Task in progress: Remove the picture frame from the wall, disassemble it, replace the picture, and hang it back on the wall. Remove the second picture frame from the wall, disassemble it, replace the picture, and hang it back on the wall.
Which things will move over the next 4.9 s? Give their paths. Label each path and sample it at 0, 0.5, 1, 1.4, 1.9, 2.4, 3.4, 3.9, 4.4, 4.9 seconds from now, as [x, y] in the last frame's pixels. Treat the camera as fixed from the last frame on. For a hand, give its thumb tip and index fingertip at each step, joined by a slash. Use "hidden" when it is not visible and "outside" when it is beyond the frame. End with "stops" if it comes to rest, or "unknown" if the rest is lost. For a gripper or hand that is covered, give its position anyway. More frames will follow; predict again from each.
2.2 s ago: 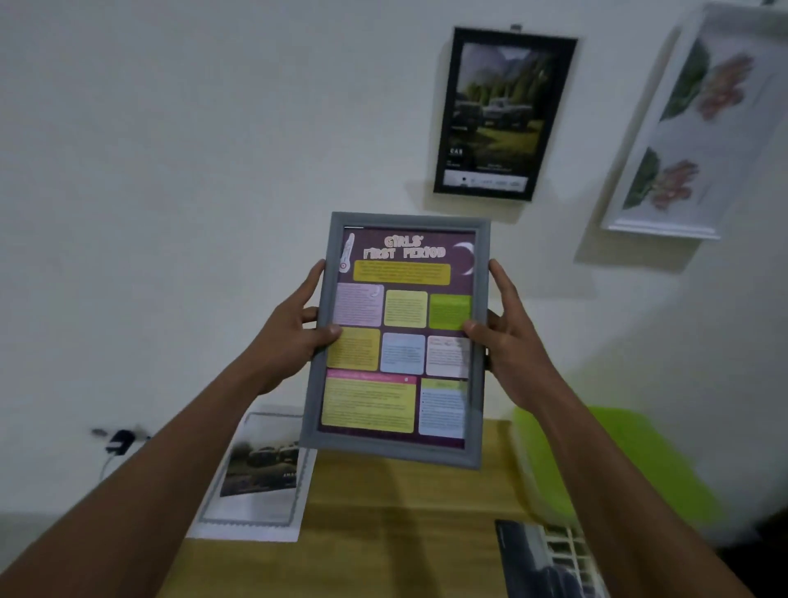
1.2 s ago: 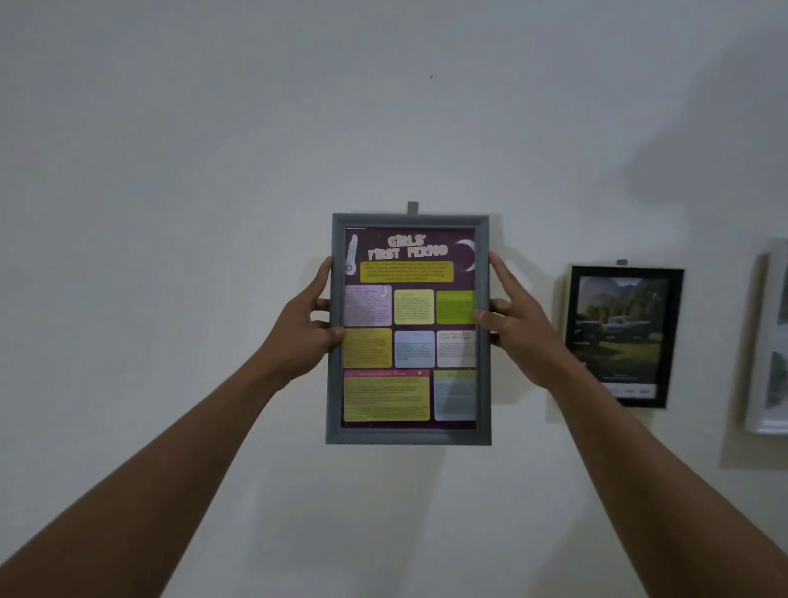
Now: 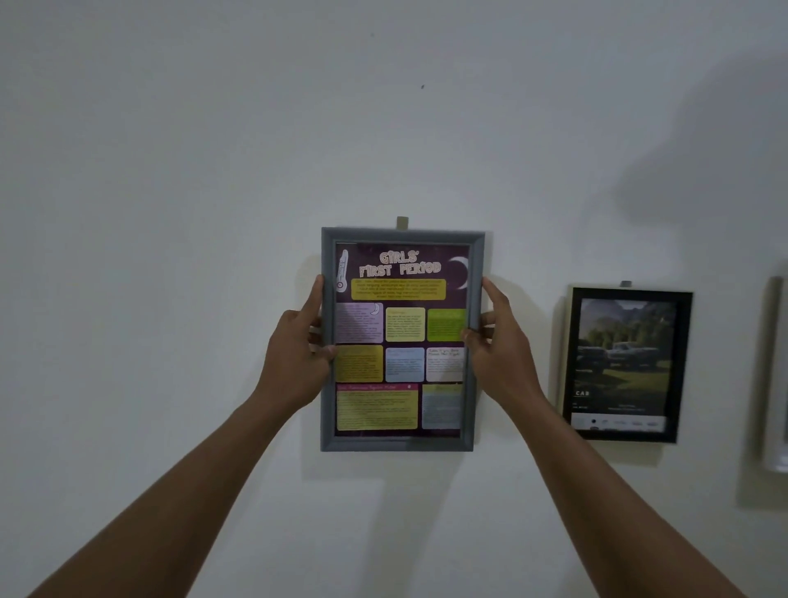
small black frame with grey back: [625, 364] [625, 364] [625, 364] [625, 364] [625, 364] [625, 364] [625, 364] [631, 365] [669, 390] outside
print of trucks with mountains and forest: [625, 364] [625, 364] [625, 364] [625, 364] [625, 364] [625, 364] [625, 364] [630, 365] [668, 390] outside
left hand: [336, 343]/[315, 275] [327, 346]/[316, 279] [326, 347]/[311, 279] [335, 348]/[316, 279] [341, 346]/[310, 278] [343, 346]/[309, 281] [594, 386]/[564, 354] [576, 392]/[577, 354] [603, 422]/[604, 359] outside
right hand: [468, 328]/[484, 278] [464, 335]/[487, 285] [457, 335]/[483, 290] [455, 342]/[486, 294] [456, 340]/[485, 293] [453, 337]/[485, 293] [702, 386]/[719, 359] [685, 392]/[689, 361] [730, 424]/[740, 368] outside

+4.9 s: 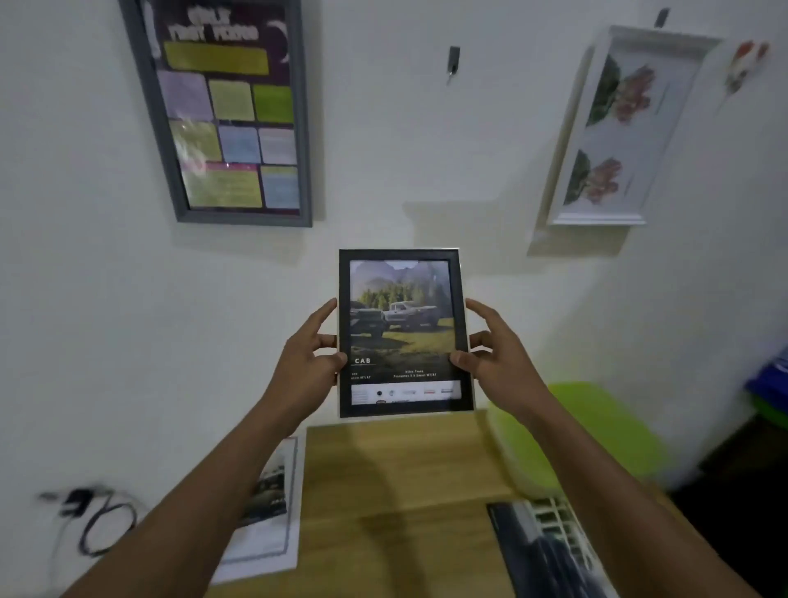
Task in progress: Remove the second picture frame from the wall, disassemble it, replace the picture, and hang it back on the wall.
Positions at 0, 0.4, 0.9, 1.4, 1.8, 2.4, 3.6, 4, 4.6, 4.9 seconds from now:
small black frame with grey back: [403, 332] [389, 462] [387, 500] [396, 506] [397, 522] [392, 531] stops
brown backing board: hidden hidden hidden [395, 507] [397, 523] [392, 533] stops
print of trucks with mountains and forest: [403, 332] [389, 462] [386, 514] hidden hidden hidden hidden hidden hidden hidden
left hand: [340, 352]/[341, 297] [346, 495]/[339, 449] [371, 535]/[367, 479] [370, 514]/[343, 480] [376, 539]/[351, 511] [372, 544]/[352, 523] [389, 589]/[346, 525] stops
right hand: [454, 351]/[462, 301] [431, 483]/[438, 439] [376, 461]/[383, 455] [435, 480]/[428, 451] [429, 500]/[434, 473] [426, 518]/[429, 489] [430, 512]/[434, 519] [395, 482]/[394, 471] [386, 473]/[388, 472] [386, 472]/[389, 471]

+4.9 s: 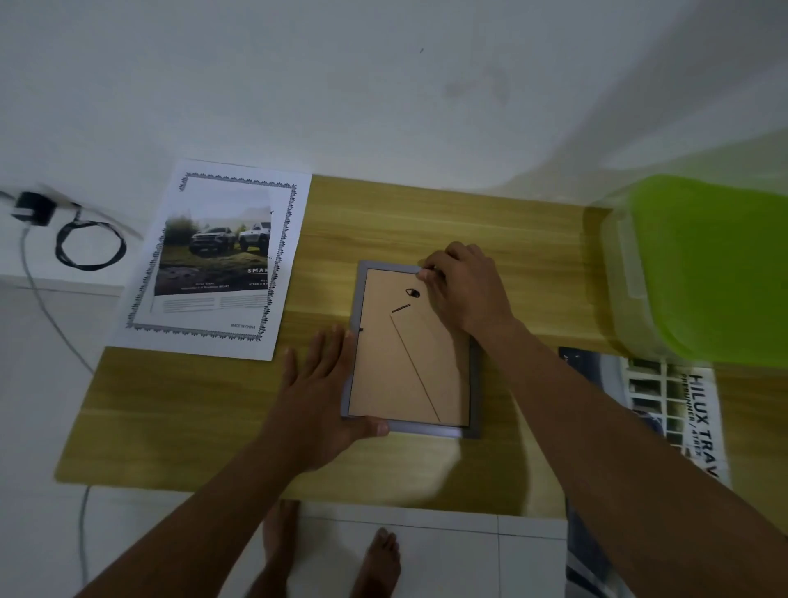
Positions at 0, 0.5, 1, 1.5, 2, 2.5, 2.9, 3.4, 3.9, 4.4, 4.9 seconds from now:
right hand: [424, 268]/[428, 266] [424, 265]/[427, 266] [373, 324]/[363, 294] [364, 321]/[358, 311] [392, 327]/[429, 305] [412, 343]/[436, 331] [413, 343]/[436, 330] [414, 340]/[437, 327] [408, 336]/[440, 315] [424, 316]/[440, 308] [421, 261]/[421, 260]

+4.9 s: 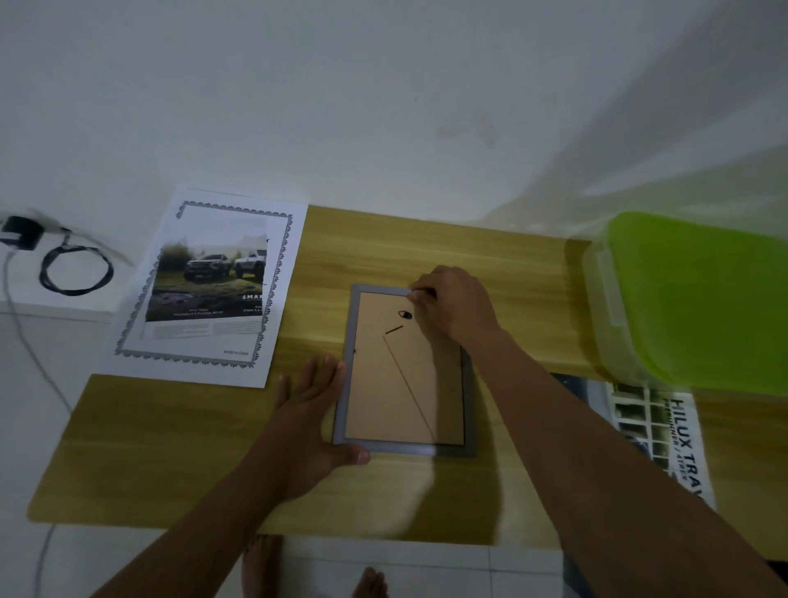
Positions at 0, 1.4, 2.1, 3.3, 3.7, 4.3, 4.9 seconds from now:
brown backing board: [405, 366] [405, 366] [405, 366] [516, 296] [524, 297] stops
left hand: [375, 452]/[343, 354] [371, 445]/[340, 353] [376, 455]/[339, 355] [376, 444]/[349, 357] [379, 447]/[346, 357] [387, 448]/[350, 355] [392, 435]/[357, 358]
right hand: [413, 289]/[412, 288] [467, 356]/[473, 367] [408, 366]/[434, 353] [501, 307]/[532, 291] [466, 331]/[488, 301] [411, 376]/[461, 346] [426, 356]/[459, 322]

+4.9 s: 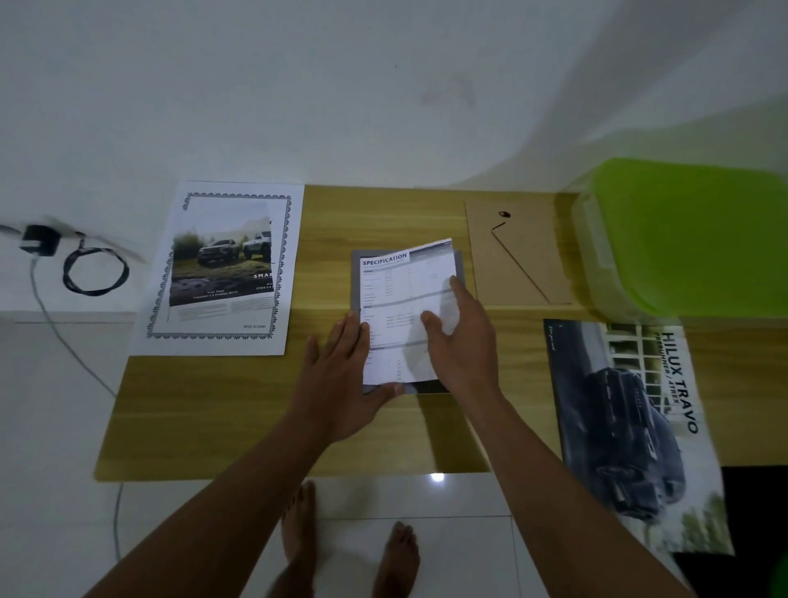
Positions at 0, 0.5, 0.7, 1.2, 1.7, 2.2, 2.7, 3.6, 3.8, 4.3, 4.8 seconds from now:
print of trucks with mountains and forest: [408, 313] [420, 301] [418, 287] [477, 314] [564, 393] [596, 401] [590, 397] [617, 391] stops
left hand: [402, 383]/[364, 320] [392, 337]/[360, 289] [392, 325]/[399, 274] [446, 304]/[421, 266] [554, 410]/[539, 329] [595, 413]/[574, 360] [593, 408]/[580, 373] [211, 311]/[205, 301] [185, 277]/[186, 285] [190, 287]/[183, 278] [191, 294]/[182, 272]
right hand: [427, 310]/[455, 277] [462, 313]/[480, 275] [455, 280]/[489, 249] [571, 289]/[569, 240] [646, 393]/[650, 352] [671, 402]/[661, 374] [663, 395]/[655, 369] [285, 285]/[298, 274] [258, 270]/[278, 261] [241, 274]/[266, 272] [239, 274]/[264, 246]

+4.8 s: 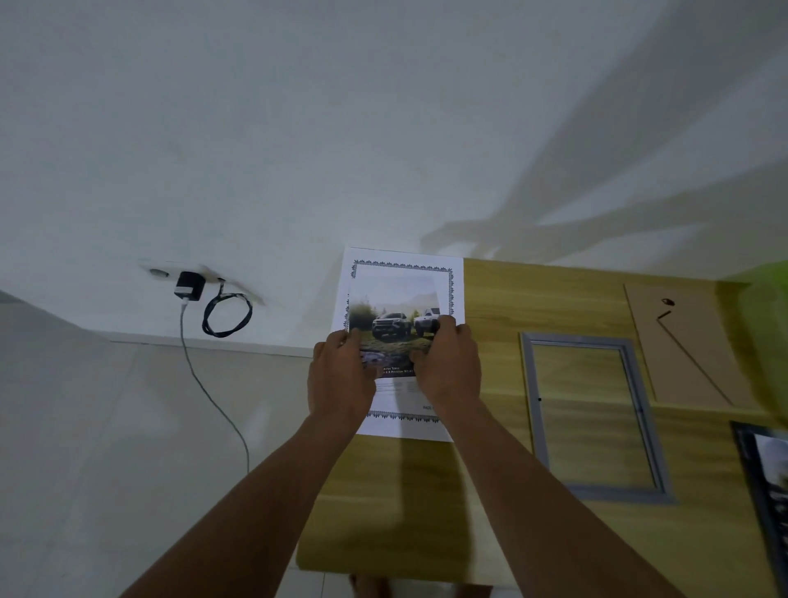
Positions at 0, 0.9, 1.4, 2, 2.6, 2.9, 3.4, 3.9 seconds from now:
print of trucks on muddy ground: [394, 335] [374, 331] [372, 330] [409, 311] [530, 350] [592, 384] [606, 429] [588, 419]
left hand: [374, 370]/[366, 347] [352, 361]/[331, 330] [338, 355]/[330, 343] [394, 337]/[392, 323] [485, 336]/[468, 273] [560, 374]/[561, 310] [585, 421]/[604, 381] [604, 434]/[564, 373]
right hand: [416, 351]/[439, 324] [395, 344]/[417, 327] [395, 338]/[418, 333] [417, 284]/[413, 293] [601, 313]/[614, 288] [656, 378]/[663, 322] [650, 426]/[649, 395] [621, 428]/[624, 382]

